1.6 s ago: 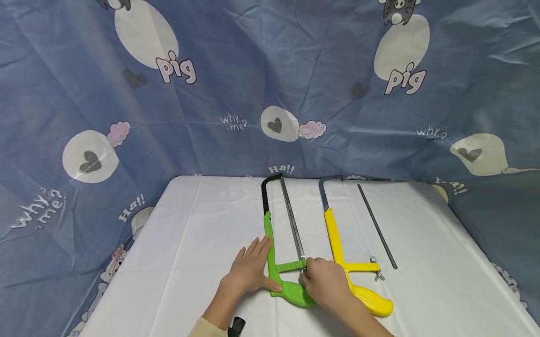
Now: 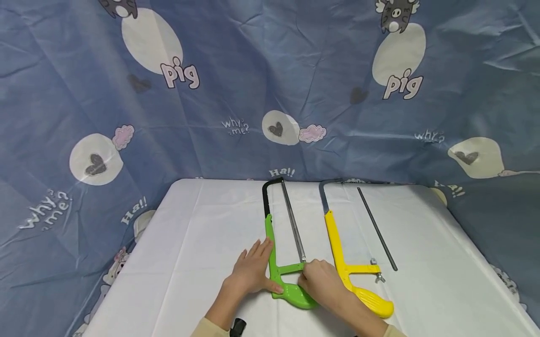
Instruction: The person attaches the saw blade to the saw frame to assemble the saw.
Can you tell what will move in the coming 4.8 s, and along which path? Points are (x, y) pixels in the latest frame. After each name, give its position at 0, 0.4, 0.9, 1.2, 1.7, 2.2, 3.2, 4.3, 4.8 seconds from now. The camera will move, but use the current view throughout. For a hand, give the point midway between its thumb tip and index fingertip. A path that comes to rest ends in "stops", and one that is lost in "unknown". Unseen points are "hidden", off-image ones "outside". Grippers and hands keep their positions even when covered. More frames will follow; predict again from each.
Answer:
right hand: (301, 280) (302, 280) (303, 279) (302, 279) (297, 277) (294, 274) (293, 272) (307, 281) (308, 281)

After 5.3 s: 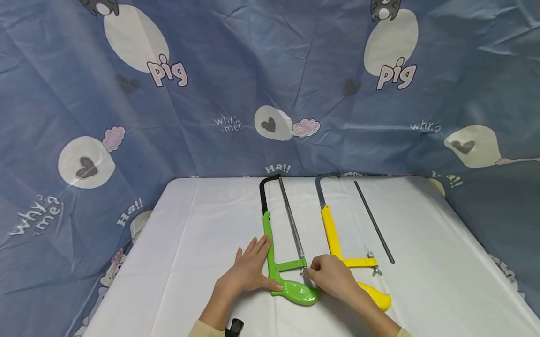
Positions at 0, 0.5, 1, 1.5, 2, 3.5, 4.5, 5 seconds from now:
right hand: (303, 276) (302, 264) (308, 253) (322, 246) (338, 240) (372, 236) (378, 243) (382, 246)

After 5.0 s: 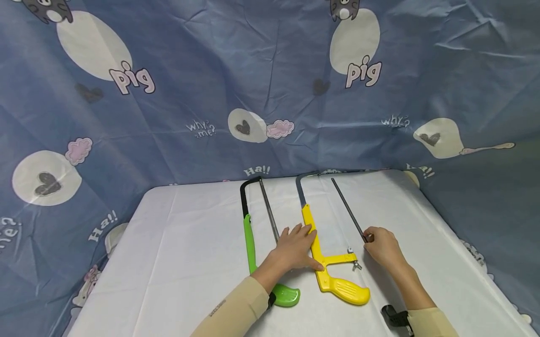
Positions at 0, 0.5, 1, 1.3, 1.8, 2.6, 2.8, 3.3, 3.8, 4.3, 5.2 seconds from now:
thin dark saw blade: (353, 217) (352, 217) (352, 217) (350, 216) (348, 215) (343, 207) (343, 207) (341, 208) (337, 209) stops
right hand: (360, 241) (365, 244) (365, 245) (364, 244) (364, 242) (357, 231) (355, 229) (352, 230) (346, 231) (342, 234) (340, 237)

